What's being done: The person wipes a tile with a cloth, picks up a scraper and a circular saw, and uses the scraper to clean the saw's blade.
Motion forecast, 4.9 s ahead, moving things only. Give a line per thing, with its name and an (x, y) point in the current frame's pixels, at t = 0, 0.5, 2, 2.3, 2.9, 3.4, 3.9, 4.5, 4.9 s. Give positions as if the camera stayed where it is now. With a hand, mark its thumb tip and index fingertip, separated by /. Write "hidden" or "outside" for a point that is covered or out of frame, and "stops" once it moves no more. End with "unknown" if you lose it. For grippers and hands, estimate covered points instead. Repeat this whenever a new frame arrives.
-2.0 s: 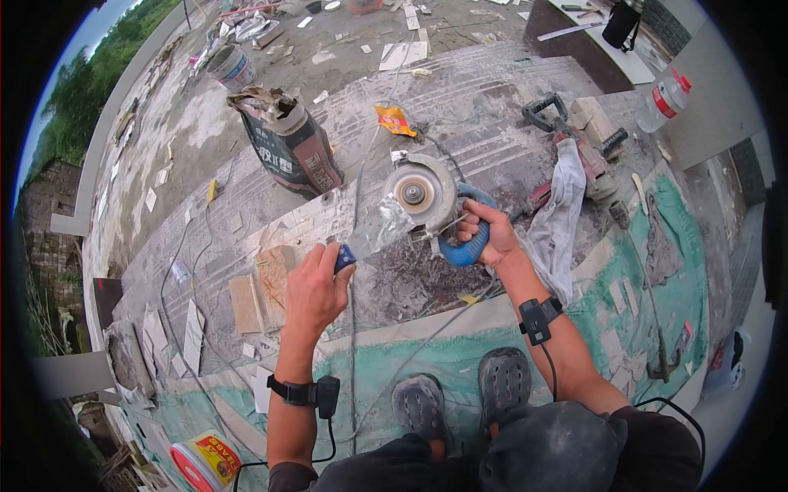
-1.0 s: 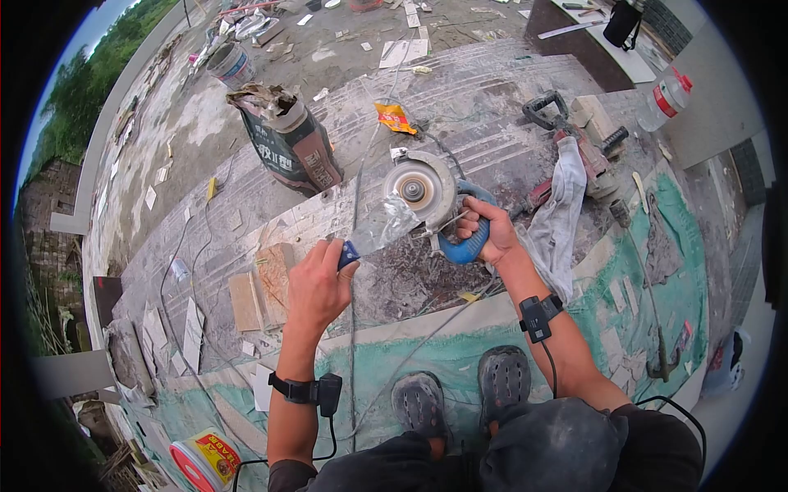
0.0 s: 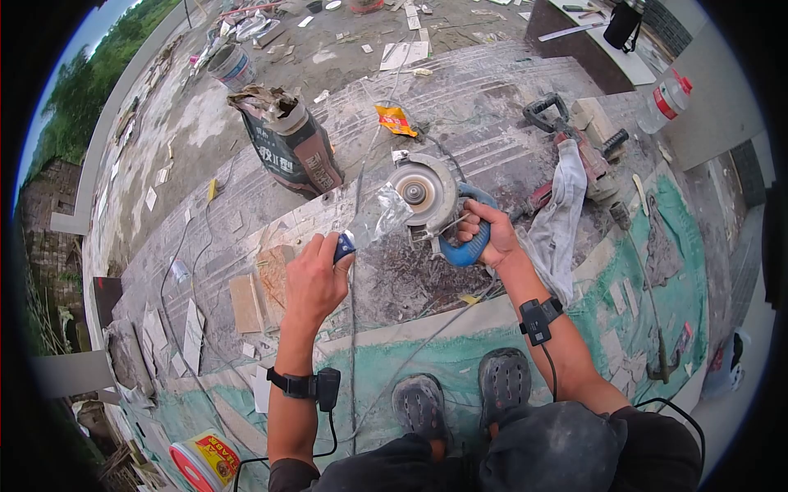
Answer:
metal scraper with blue handle: (357, 232) (365, 246) (374, 247) (378, 252) (375, 252) (357, 260) (363, 259) (365, 253) (366, 249)
left hand: (351, 257)/(339, 239) (356, 270)/(344, 248) (366, 254)/(385, 266) (370, 258)/(386, 275) (368, 260)/(388, 274) (352, 265)/(370, 277) (354, 265)/(373, 278) (358, 260)/(372, 277) (361, 257)/(375, 272)

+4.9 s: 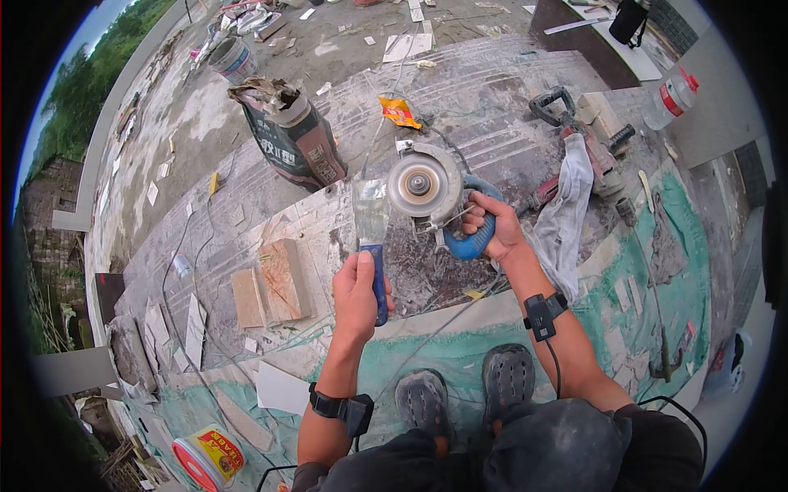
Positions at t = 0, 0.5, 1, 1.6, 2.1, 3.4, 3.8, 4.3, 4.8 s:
metal scraper with blue handle: (371, 244) (370, 243) (374, 248) (378, 240) (383, 239) (382, 232) (383, 230) (385, 228) (379, 233)
left hand: (365, 251)/(379, 267) (365, 253)/(380, 268) (367, 257)/(381, 272) (370, 248)/(386, 264) (376, 246)/(390, 262) (375, 240)/(390, 256) (376, 237)/(394, 250) (378, 236)/(395, 251) (372, 240)/(389, 256)

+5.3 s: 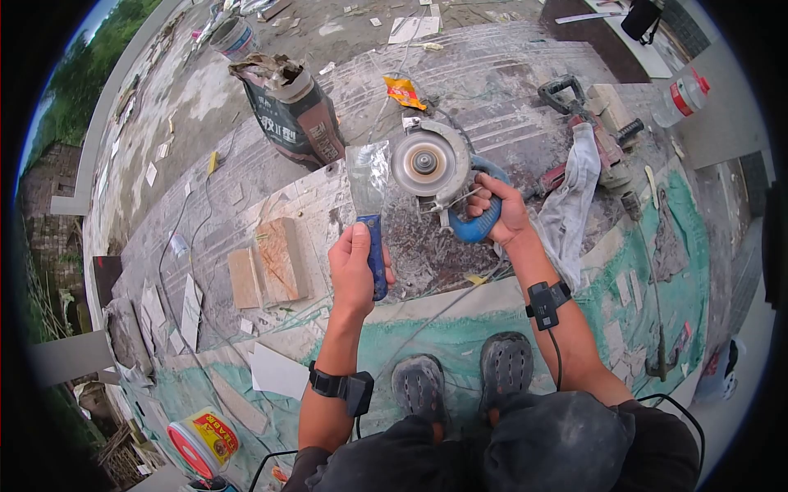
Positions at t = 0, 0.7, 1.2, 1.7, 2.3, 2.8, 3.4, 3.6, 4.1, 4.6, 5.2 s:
metal scraper with blue handle: (368, 214) (385, 209) (384, 214) (387, 214) (379, 235) (365, 252) (354, 242) (356, 243) (347, 227) (350, 228) (331, 224)
left hand: (360, 222)/(378, 240) (384, 222)/(394, 223) (381, 228)/(395, 229) (383, 229)/(397, 231) (377, 251)/(390, 246) (360, 268)/(377, 256) (355, 258)/(369, 247) (359, 258)/(365, 251) (346, 241)/(338, 229) (350, 243)/(342, 232) (336, 239)/(335, 237)

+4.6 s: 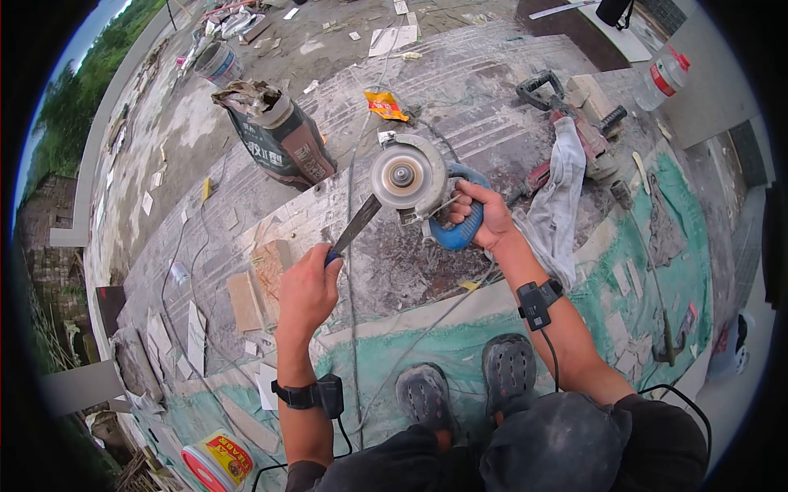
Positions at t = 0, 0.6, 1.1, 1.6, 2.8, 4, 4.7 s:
metal scraper with blue handle: (337, 247) (318, 244) (341, 243) (341, 244) (358, 228) (370, 215) (368, 221)
left hand: (338, 262)/(330, 251) (323, 259)/(323, 257) (341, 253)/(351, 259) (336, 256)/(351, 261) (355, 238)/(363, 240) (365, 231)/(374, 227) (361, 238)/(371, 234)

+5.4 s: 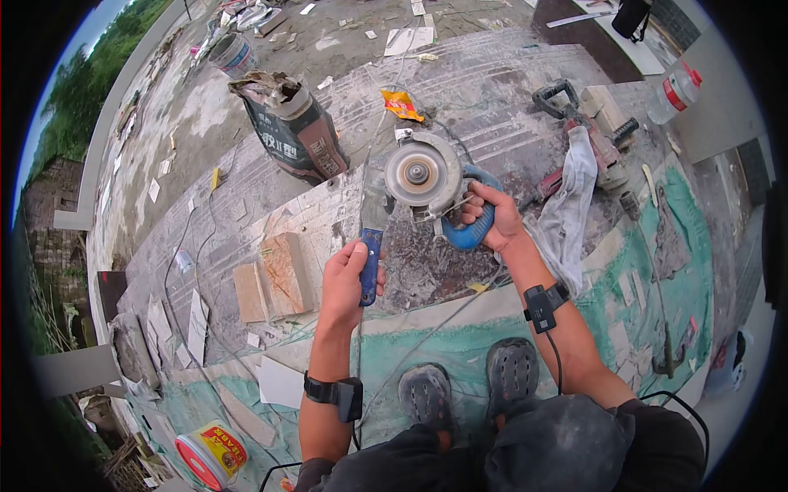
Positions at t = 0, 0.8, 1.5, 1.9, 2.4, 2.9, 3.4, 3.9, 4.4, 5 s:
metal scraper with blue handle: (372, 229) (367, 229) (328, 231) (320, 206) (327, 198) (328, 191) (333, 193) (336, 188) (336, 182) (336, 182)
left hand: (363, 242)/(376, 246) (365, 247)/(371, 246) (322, 250)/(311, 236) (308, 211)/(299, 204) (315, 198)/(309, 196) (315, 192)/(310, 189) (320, 194)/(314, 191) (320, 192)/(317, 186) (324, 180)/(317, 179) (329, 176)/(318, 180)

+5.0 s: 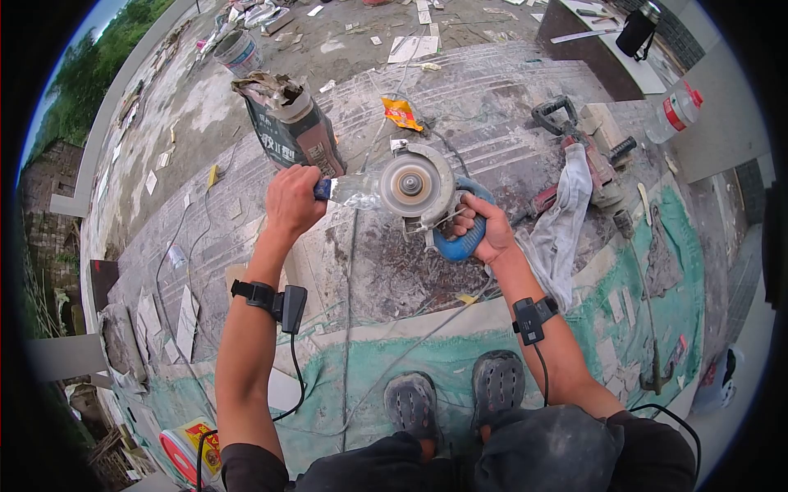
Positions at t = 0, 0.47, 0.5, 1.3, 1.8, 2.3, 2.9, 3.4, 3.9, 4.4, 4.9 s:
metal scraper with blue handle: (332, 188) (331, 186) (331, 187) (326, 192) (325, 194) (326, 198) (324, 199) (321, 196) (309, 205) (313, 222) (350, 239)
left hand: (326, 181)/(314, 186) (322, 183)/(314, 184) (322, 184)/(314, 185) (316, 190)/(310, 188) (315, 192)/(309, 190) (313, 194)/(308, 192) (312, 196)/(307, 194) (309, 198)/(303, 194) (296, 205)/(290, 204) (309, 233)/(290, 226) (344, 241)/(365, 255)

